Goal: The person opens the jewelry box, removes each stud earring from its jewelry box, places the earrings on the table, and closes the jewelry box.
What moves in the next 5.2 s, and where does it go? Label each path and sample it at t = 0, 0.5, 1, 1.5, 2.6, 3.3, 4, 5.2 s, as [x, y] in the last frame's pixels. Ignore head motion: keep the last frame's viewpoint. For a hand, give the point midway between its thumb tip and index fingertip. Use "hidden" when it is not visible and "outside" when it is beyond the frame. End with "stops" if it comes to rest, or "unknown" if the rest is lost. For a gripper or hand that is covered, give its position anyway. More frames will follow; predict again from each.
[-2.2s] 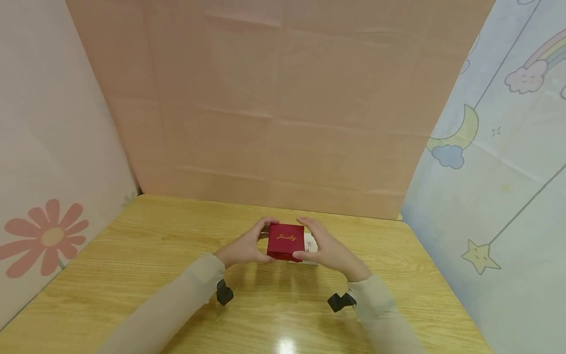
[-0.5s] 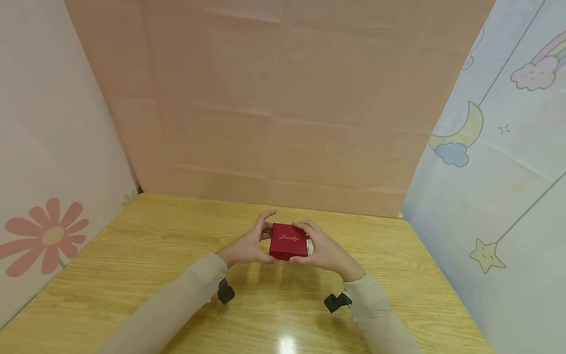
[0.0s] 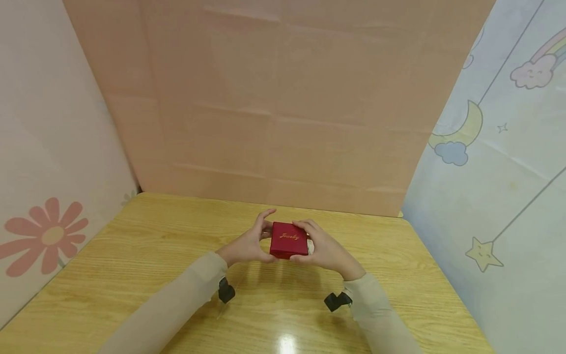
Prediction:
red jewelry box base: [286, 255] [286, 255] [285, 255] [285, 255] [288, 255] [288, 254] [288, 253] [285, 237]
red jewelry box lid with gold lettering: [289, 238] [289, 239] [289, 238] [289, 238] [293, 239] [294, 238] [297, 235] [340, 227]
right hand: [296, 242] [296, 243] [296, 242] [297, 241] [299, 241] [296, 242] [296, 242] [343, 233]

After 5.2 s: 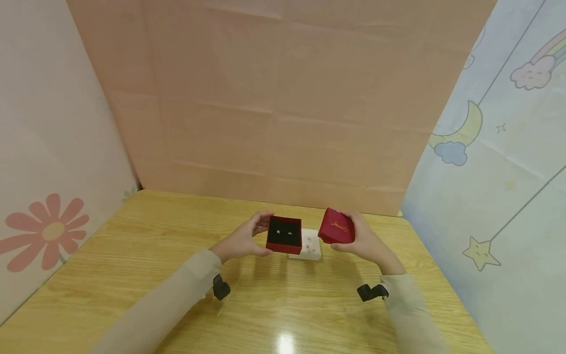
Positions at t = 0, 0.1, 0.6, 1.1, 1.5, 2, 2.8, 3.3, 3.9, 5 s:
red jewelry box lid with gold lettering: [337, 227] [340, 229] [344, 244] [341, 251] [341, 251] [341, 251] [347, 254] stops
left hand: [277, 234] [277, 235] [277, 235] [277, 237] [277, 239] [277, 241] [278, 245] stops
right hand: [341, 232] [345, 234] [350, 248] [347, 257] [347, 258] [347, 257] [335, 234] [317, 233] [300, 242] [297, 246]

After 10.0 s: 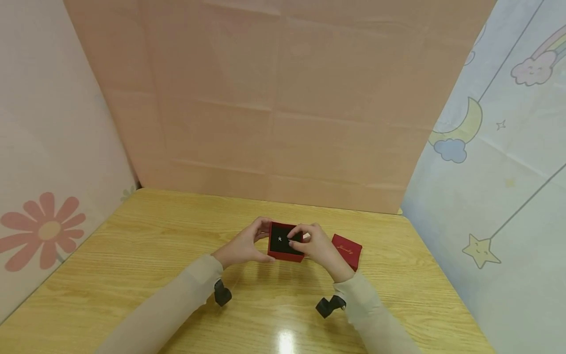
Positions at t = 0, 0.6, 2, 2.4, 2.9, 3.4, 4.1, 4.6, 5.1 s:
small silver stud earring: [289, 240] [290, 242] [291, 240] [292, 238] [304, 226] [315, 243] [299, 274] [299, 278] [299, 279]
right hand: [293, 244] [294, 245] [295, 244] [296, 242] [309, 230] [320, 245] [304, 280] stops

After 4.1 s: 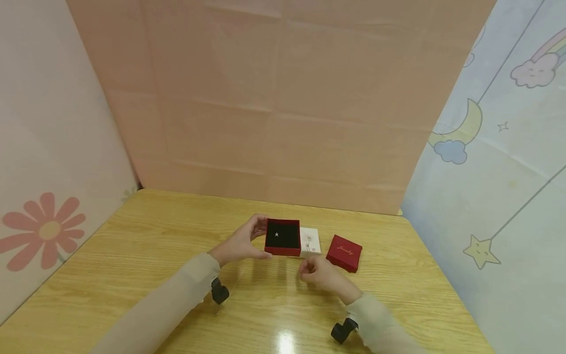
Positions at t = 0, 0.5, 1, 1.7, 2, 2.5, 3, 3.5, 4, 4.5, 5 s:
right hand: [304, 280] [303, 283] [304, 283] [318, 243] [320, 222] [292, 230] [286, 238] stops

